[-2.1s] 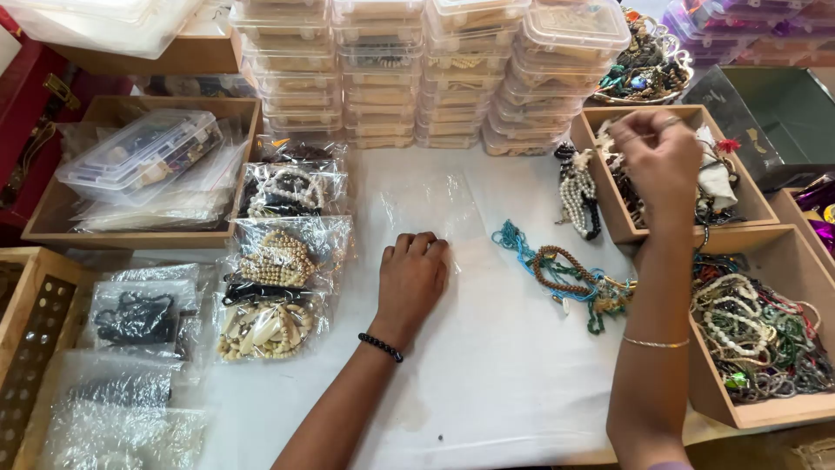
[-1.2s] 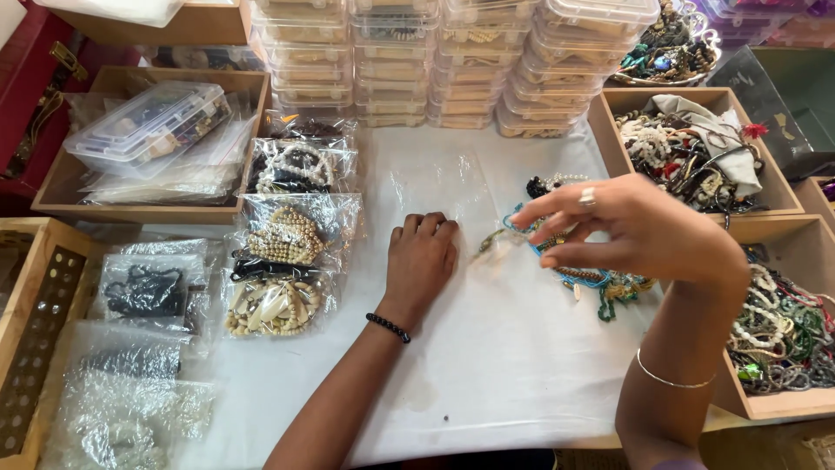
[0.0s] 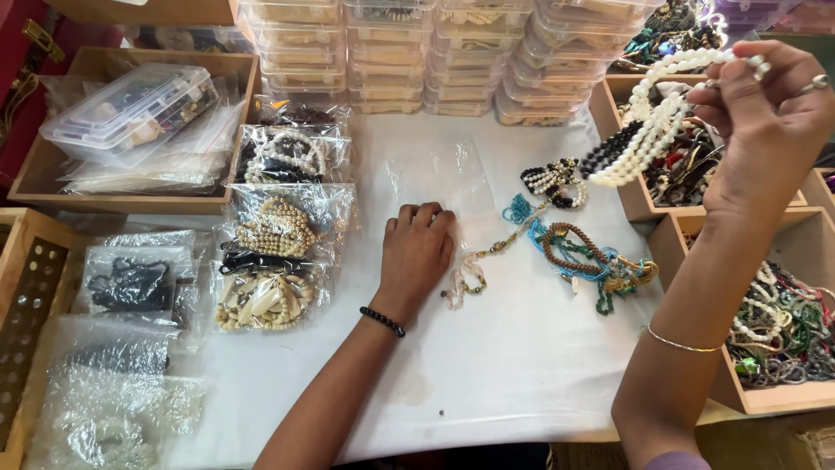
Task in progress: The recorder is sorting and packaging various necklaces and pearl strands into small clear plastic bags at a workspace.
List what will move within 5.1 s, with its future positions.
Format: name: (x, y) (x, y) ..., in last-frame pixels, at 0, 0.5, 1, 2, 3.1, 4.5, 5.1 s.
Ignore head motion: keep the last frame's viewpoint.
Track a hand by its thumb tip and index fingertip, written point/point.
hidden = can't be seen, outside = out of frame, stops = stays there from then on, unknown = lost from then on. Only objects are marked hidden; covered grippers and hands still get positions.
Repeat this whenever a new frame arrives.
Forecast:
small clear plastic bag: (437, 185) (437, 185) (437, 185) (461, 216) (450, 203) (445, 182) (441, 194)
pale pink and gold bead necklace: (472, 268) (472, 268) (472, 268) (473, 266) (479, 276) (522, 244) (499, 261)
bunch of black and white pearl strands: (646, 124) (550, 177) (617, 136) (587, 181) (579, 184) stops
left hand: (445, 237)/(450, 218) (443, 236)/(449, 218) (443, 234)/(448, 216) (456, 231)/(463, 238) (454, 248)/(441, 201) (443, 245)/(436, 249) (458, 237)/(452, 245)
right hand: (739, 57)/(746, 52) (563, 184)/(561, 159) (699, 91)/(688, 93) (602, 152)/(604, 135) (508, 251)/(505, 243) (527, 237)/(514, 226) (513, 228)/(472, 237)

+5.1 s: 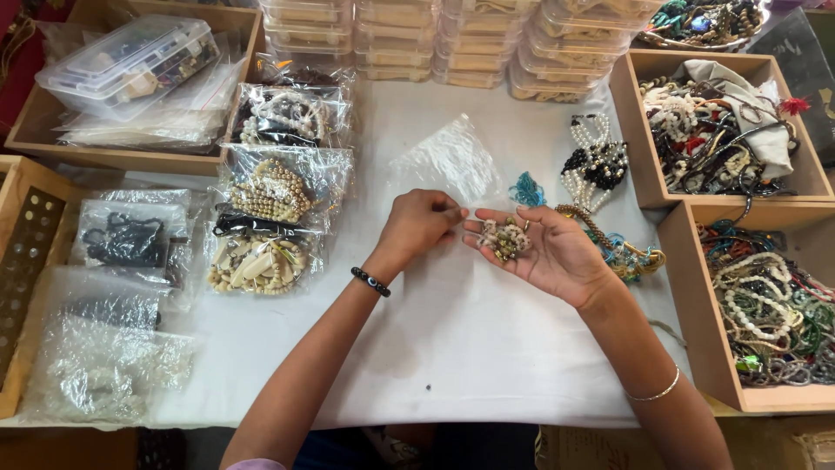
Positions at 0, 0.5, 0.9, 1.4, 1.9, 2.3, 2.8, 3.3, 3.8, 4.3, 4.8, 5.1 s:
small clear plastic bag: (446, 163) (411, 174) (417, 184) (435, 189) (434, 176) stops
pale pink and gold bead necklace: (504, 239) (488, 216) (459, 218) hidden hidden hidden hidden (424, 209) stops
turquoise bead necklace with pendant: (528, 192) (535, 199) (539, 204) (545, 210) (630, 165) (622, 149) (447, 224) (475, 269) (494, 271) (470, 276) (454, 264) (452, 265)
brown braided necklace with gold tassels: (600, 239) (600, 239) (600, 239) (600, 239) (646, 276) (517, 270) (496, 228) (577, 235) (541, 246) (521, 241) (542, 220) (653, 177)
dark green bead strand: (612, 282) (612, 282) (612, 282) (612, 282) (591, 247) (498, 206) (483, 226) (548, 236) (525, 241) (529, 243) (537, 240) (541, 232)
left hand: (463, 211)/(457, 219) (462, 198)/(458, 181) (457, 175)/(456, 162) (446, 222)/(450, 184) (435, 210)/(438, 199) (467, 231)/(483, 181) (405, 181)/(440, 191) (481, 296)/(475, 276) (513, 282)/(503, 249) (475, 250)/(493, 227) (440, 204)/(458, 197) (425, 198)/(443, 201)
right hand: (521, 205)/(478, 212) (511, 164)/(465, 197) (483, 139)/(456, 173) (558, 204)/(561, 183) (657, 143)/(657, 136) (719, 61)/(728, 43) (508, 239)/(507, 206) (591, 204)/(590, 197) (550, 242)/(546, 232) (542, 227)/(539, 218) (602, 192)/(594, 190) (752, 168)/(744, 157)

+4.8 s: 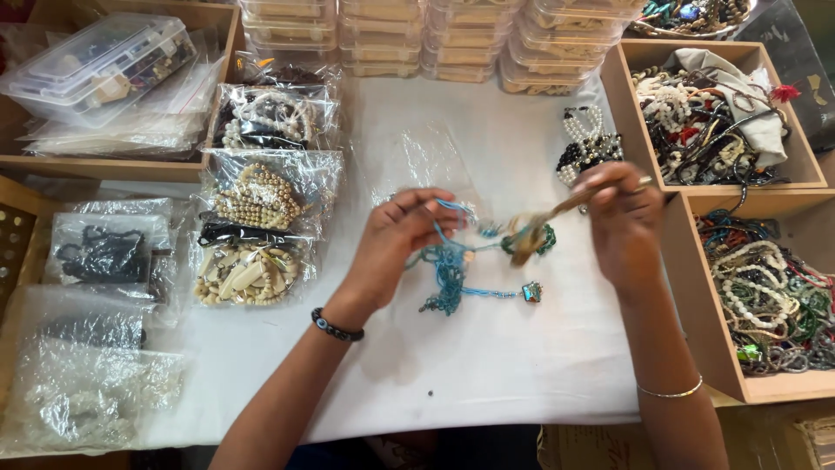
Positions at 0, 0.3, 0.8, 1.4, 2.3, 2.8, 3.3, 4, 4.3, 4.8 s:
small clear plastic bag: (425, 176) (425, 176) (425, 176) (425, 176) (425, 176) (425, 176) (425, 176) (425, 176) (425, 176) (436, 191)
turquoise bead necklace with pendant: (449, 268) (447, 268) (452, 284) (436, 272) (401, 274) (401, 280) (405, 292) (420, 286) (458, 308) (490, 302)
brown braided necklace with gold tassels: (541, 227) (653, 177) (628, 187) (628, 187) (594, 205) (564, 204) (571, 194) stops
dark green bead strand: (532, 240) (536, 231) (535, 238) (576, 204) (546, 211) (562, 210) (581, 208) stops
left hand: (433, 205)/(451, 198) (417, 201)/(435, 202) (467, 247)/(457, 235) (420, 235)/(419, 229) (473, 261)/(469, 256) (336, 208)/(369, 205) (375, 248)/(382, 270) (409, 299)/(413, 255) (451, 301)/(462, 254) (432, 244)/(437, 208)
right hand: (597, 190)/(589, 187) (747, 161)/(739, 151) (543, 244)/(532, 207) (618, 189)/(616, 173) (547, 235)/(542, 204) (575, 220)/(572, 199) (493, 260)/(487, 228) (479, 271)/(482, 263) (492, 280)/(481, 243) (519, 314)/(509, 302)

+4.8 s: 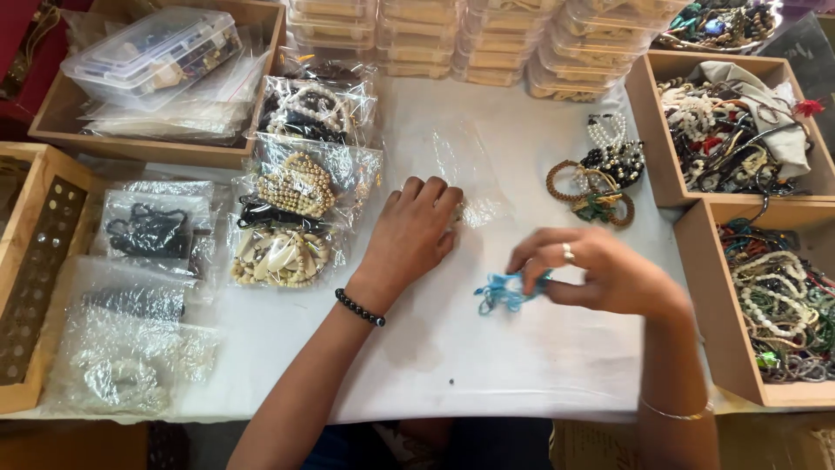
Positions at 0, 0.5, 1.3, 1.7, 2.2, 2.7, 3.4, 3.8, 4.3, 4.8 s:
small clear plastic bag: (459, 180) (453, 181) (469, 184) (468, 188) (457, 169) (451, 169) (440, 170) (433, 177) (438, 191) (440, 192)
pale pink and gold bead necklace: hidden hidden (465, 223) (458, 216) (448, 206) (437, 194) (417, 181) (410, 188) hidden hidden
turquoise bead necklace with pendant: (506, 290) (494, 298) (495, 184) (475, 208) (462, 185) (449, 160) (438, 156) (429, 165) (422, 172) (427, 177)
left hand: (449, 235)/(455, 200) (459, 220)/(462, 206) (475, 193)/(475, 189) (472, 189)/(476, 188) (495, 186)/(499, 168) (449, 257)/(449, 220) (436, 238)/(446, 217) (441, 245)/(453, 225) (450, 260)/(458, 242) (457, 270)/(465, 250)
right hand: (534, 302)/(525, 290) (512, 309)/(495, 289) (507, 194)/(502, 174) (487, 224)/(497, 197) (466, 236)/(460, 199) (478, 257)/(472, 211) (505, 246)/(469, 222) (482, 204)/(471, 189) (458, 233)/(427, 202) (472, 242)/(446, 196)

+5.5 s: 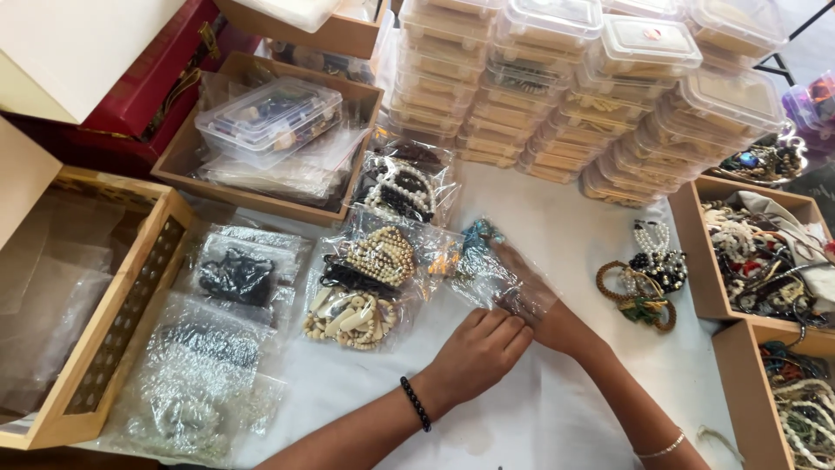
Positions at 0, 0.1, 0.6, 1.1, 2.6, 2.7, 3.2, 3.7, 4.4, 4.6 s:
small clear plastic bag: (496, 268) (497, 268) (502, 279) (505, 270) (544, 290) (542, 289) (549, 285) (565, 286) (553, 289) (563, 291)
turquoise bead necklace with pendant: (478, 244) (481, 243) (481, 257) (484, 251) (555, 278) (554, 276) (553, 284) (566, 280) (557, 289) (571, 292)
left hand: (514, 347)/(524, 329) (515, 345)/(526, 328) (511, 356)/(515, 323) (491, 308)/(499, 288) (478, 299)/(489, 291) (482, 302)/(487, 293) (498, 273)/(479, 233) (516, 285)/(516, 276) (507, 264)/(498, 244) (535, 317)/(542, 276)
right hand: (505, 305)/(493, 263) (512, 313)/(495, 285) (579, 351)/(543, 341) (553, 270)/(567, 234) (575, 316)/(560, 304) (575, 314)/(561, 295) (570, 270)/(566, 267) (573, 296)/(578, 287) (565, 270)/(578, 269) (566, 269)/(573, 268)

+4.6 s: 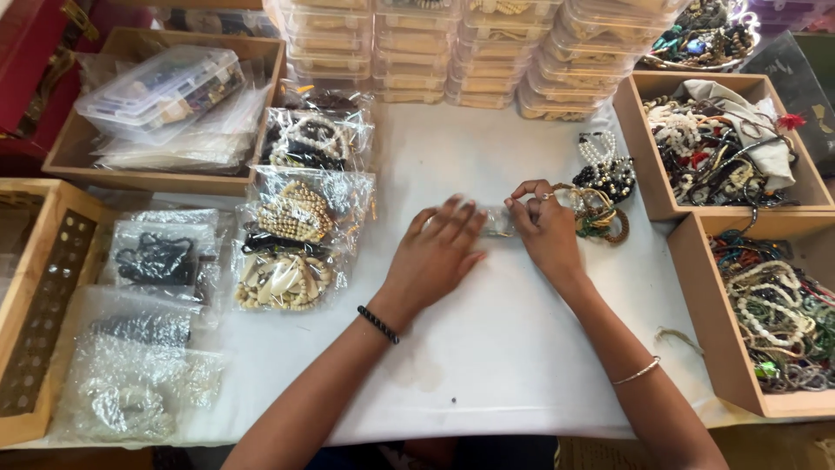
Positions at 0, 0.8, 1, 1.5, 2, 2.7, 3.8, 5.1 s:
small clear plastic bag: (485, 219) (465, 238) (468, 197) (318, 89) stops
turquoise bead necklace with pendant: (494, 219) (473, 234) (480, 194) (325, 89) stops
brown braided necklace with gold tassels: (594, 211) (594, 211) (594, 211) (594, 211) (594, 211) (507, 204) (564, 199) (564, 199)
dark green bead strand: (594, 227) (594, 227) (594, 227) (594, 227) (528, 244) (448, 264) (459, 236) (475, 262)
left hand: (480, 255)/(481, 212) (447, 221)/(447, 206) (425, 200)/(436, 195) (450, 224)/(457, 238) (456, 231)/(461, 239) (478, 216)/(488, 213) (471, 231)/(461, 244) (440, 201)/(498, 261)
right hand: (507, 202)/(516, 199) (500, 215)/(506, 178) (519, 183)/(515, 169) (354, 73)/(363, 72) (478, 126)/(489, 118) (545, 153)/(520, 175) (495, 230)/(481, 225) (495, 237)/(488, 231)

